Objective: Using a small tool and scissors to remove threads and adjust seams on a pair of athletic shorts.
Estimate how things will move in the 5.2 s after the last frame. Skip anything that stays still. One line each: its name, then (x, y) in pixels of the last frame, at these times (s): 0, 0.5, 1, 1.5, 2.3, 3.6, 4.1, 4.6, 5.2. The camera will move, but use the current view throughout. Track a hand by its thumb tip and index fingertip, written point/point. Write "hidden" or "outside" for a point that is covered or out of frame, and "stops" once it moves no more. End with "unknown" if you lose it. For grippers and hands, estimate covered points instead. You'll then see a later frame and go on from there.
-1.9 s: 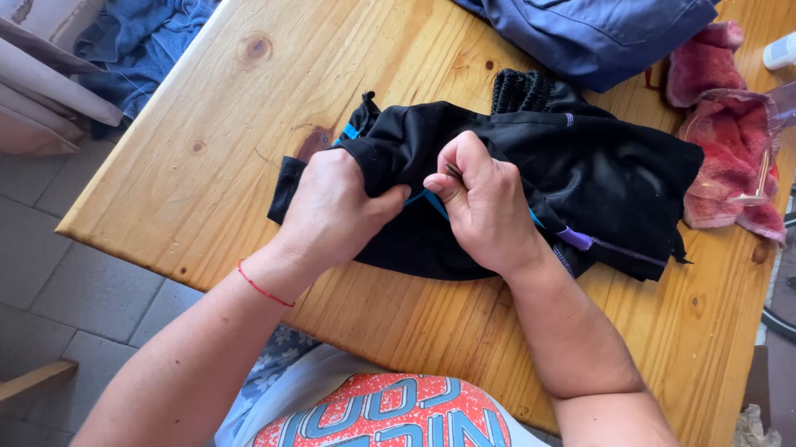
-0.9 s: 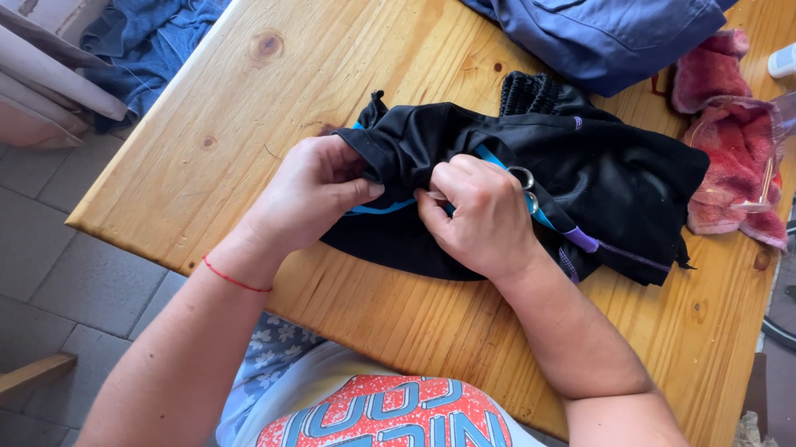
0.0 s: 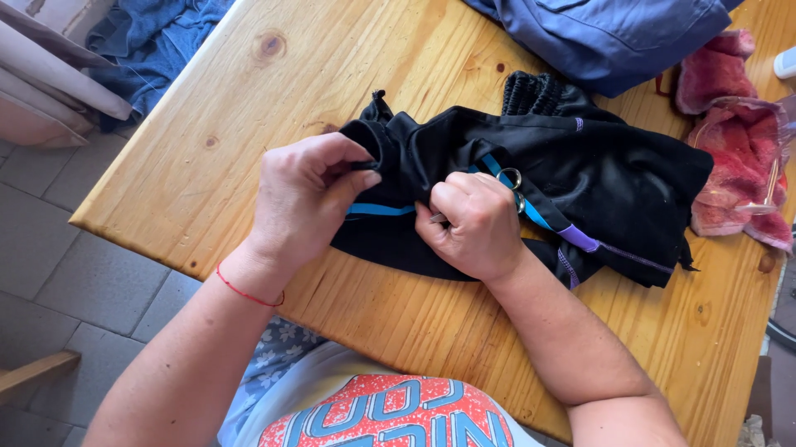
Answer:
black athletic shorts with blue stripes: (531, 165) (529, 167) (528, 166) (527, 164) (530, 163) (542, 166) (460, 178) (528, 167) (531, 168)
small metal scissors: (484, 202) (479, 206) (466, 198) (472, 197) (489, 200) (476, 161) (504, 167) (484, 187) (458, 212)
left hand: (378, 172)/(369, 160) (360, 151)/(355, 160) (413, 222)/(368, 201) (415, 203)/(387, 199) (378, 193)/(380, 173) (336, 164)/(334, 156) (314, 161)/(319, 169) (355, 175)/(353, 171) (389, 206)/(398, 173)
right hand: (413, 197)/(447, 219) (412, 199)/(447, 222) (413, 203)/(432, 219) (418, 204)/(447, 217) (411, 202)/(450, 220) (441, 150)/(447, 124) (467, 149)/(476, 166) (412, 191)/(417, 161) (459, 209)/(422, 179)

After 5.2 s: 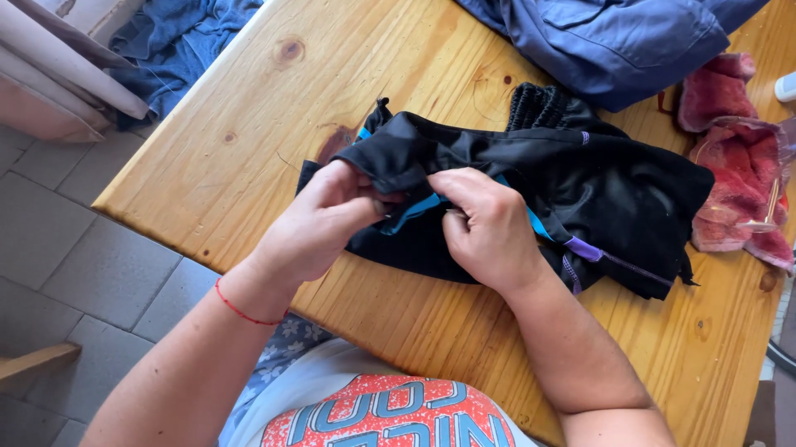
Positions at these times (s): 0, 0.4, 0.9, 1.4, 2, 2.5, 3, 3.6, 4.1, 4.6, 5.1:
black athletic shorts with blue stripes: (535, 173) (529, 177) (529, 176) (533, 176) (465, 174) (530, 175) (540, 176) (536, 173) stops
small metal scissors: (463, 214) (434, 245) (435, 237) (444, 225) (490, 188) hidden hidden (466, 190) (461, 170) (460, 173) (434, 171)
left hand: (397, 204)/(407, 173) (363, 202)/(361, 223) (377, 215)/(388, 250) (396, 194)/(380, 211) (356, 190)/(341, 201) (371, 193)/(359, 199) (356, 187)/(369, 180) (411, 192)/(414, 194) (394, 201)/(401, 167) (402, 191)/(401, 190) (392, 207)/(386, 209)
right hand: (464, 211)/(430, 181) (393, 217)/(380, 214) (387, 217)/(397, 206) (409, 205)/(411, 218) (443, 179)/(446, 159) (392, 199)/(389, 186) (424, 175)/(416, 186) (408, 182)/(413, 158) (411, 170)/(420, 178) (424, 172)/(415, 175) (404, 180)/(407, 175)

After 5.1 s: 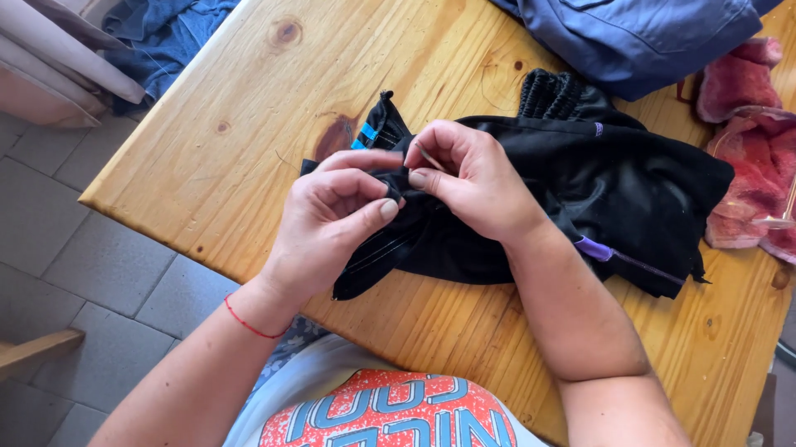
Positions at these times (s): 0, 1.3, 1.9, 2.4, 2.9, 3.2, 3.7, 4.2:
small metal scissors: (440, 165) (458, 191) (453, 200) (450, 201) (449, 201) (450, 201) (446, 199) (443, 206)
left hand: (396, 204)/(389, 205) (375, 196)/(366, 197) (372, 195)/(370, 192) (372, 197)/(370, 193) (373, 198)/(371, 196) (371, 198)/(369, 194) (376, 199)/(373, 197) (383, 203)/(376, 199)
right hand: (408, 174)/(412, 169) (408, 186)/(387, 151) (395, 191)/(379, 178) (394, 191)/(389, 192) stops

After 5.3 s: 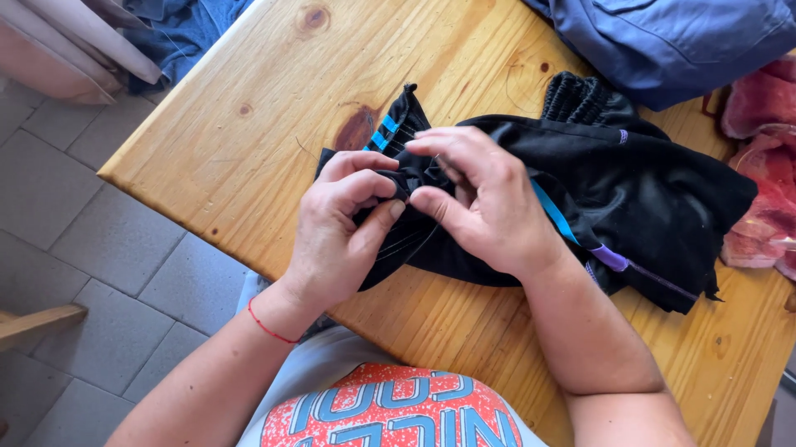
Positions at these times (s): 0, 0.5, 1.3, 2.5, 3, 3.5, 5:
small metal scissors: (460, 180) (462, 183) (445, 182) (468, 202) (467, 202) (467, 202) (477, 173)
left hand: (398, 201)/(395, 200) (404, 198)/(390, 206) (403, 201)/(406, 209) (380, 186)/(392, 191) stops
right hand: (408, 194)/(412, 150) (418, 181)/(423, 174) (409, 177)/(406, 166) (413, 187)/(410, 194) (414, 187)/(413, 194) (411, 186)/(410, 193) (426, 177)/(432, 146)

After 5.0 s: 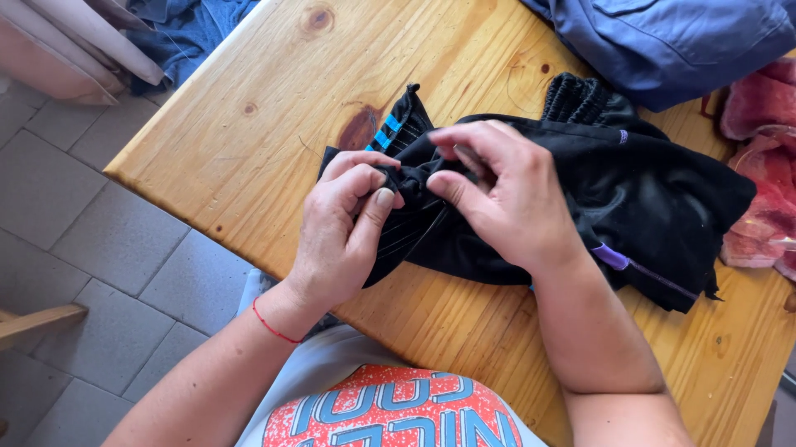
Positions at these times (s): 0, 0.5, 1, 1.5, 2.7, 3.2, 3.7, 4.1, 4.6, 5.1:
small metal scissors: (479, 171) (481, 178) (487, 174) (459, 144) (471, 190) (470, 190) (467, 190) (465, 194) (461, 196) (466, 170)
left hand: (384, 186)/(395, 202) (399, 194)/(404, 202) (409, 192)/(406, 191) (390, 178)/(388, 174) (386, 176)/(386, 174) (388, 176)/(388, 173) (388, 174)/(388, 172) (391, 178)/(390, 174) (396, 181)/(395, 179) (392, 179)/(394, 181)
right hand: (429, 175)/(435, 145) (428, 179)/(433, 168) (435, 158)/(437, 160) (458, 136)/(440, 106) (415, 173)/(416, 178) (414, 173)/(415, 177) (416, 169)/(417, 176) (416, 169)/(416, 174) (411, 175)/(405, 170) (423, 152)/(426, 144)

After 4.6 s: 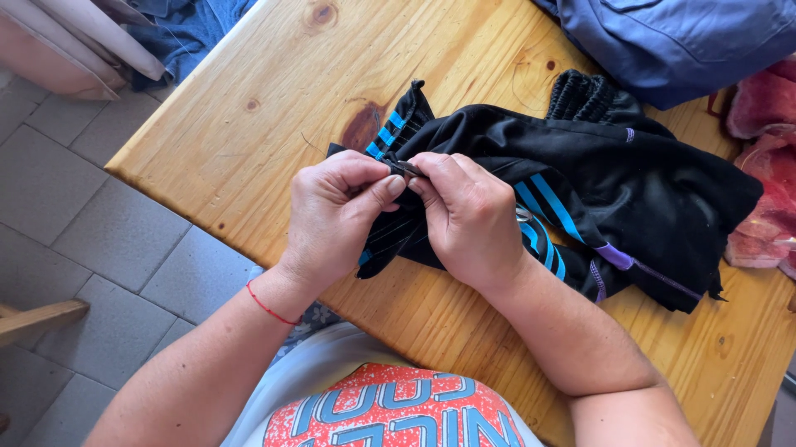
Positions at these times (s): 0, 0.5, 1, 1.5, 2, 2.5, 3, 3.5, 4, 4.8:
small metal scissors: (466, 195) (472, 168) (462, 177) (453, 189) (450, 167) (481, 185) (478, 189) (480, 191) (474, 195) (447, 186)
left hand: (401, 180)/(399, 177) (397, 177)/(398, 180) (402, 181)/(410, 186) (403, 183)/(403, 186) (419, 197)/(412, 194) (397, 176)/(392, 166) (397, 175)/(393, 168) (399, 176)/(394, 168) (397, 177)/(392, 169) (404, 189)/(404, 185)
right hand: (415, 174)/(410, 168) (429, 150)/(432, 142) (413, 193)/(425, 172) (415, 188)/(436, 189) (420, 163)/(425, 151) (425, 172)/(420, 166) (424, 173)/(416, 171) (426, 174)/(419, 172) (419, 175)/(412, 175) (411, 181)/(412, 175)

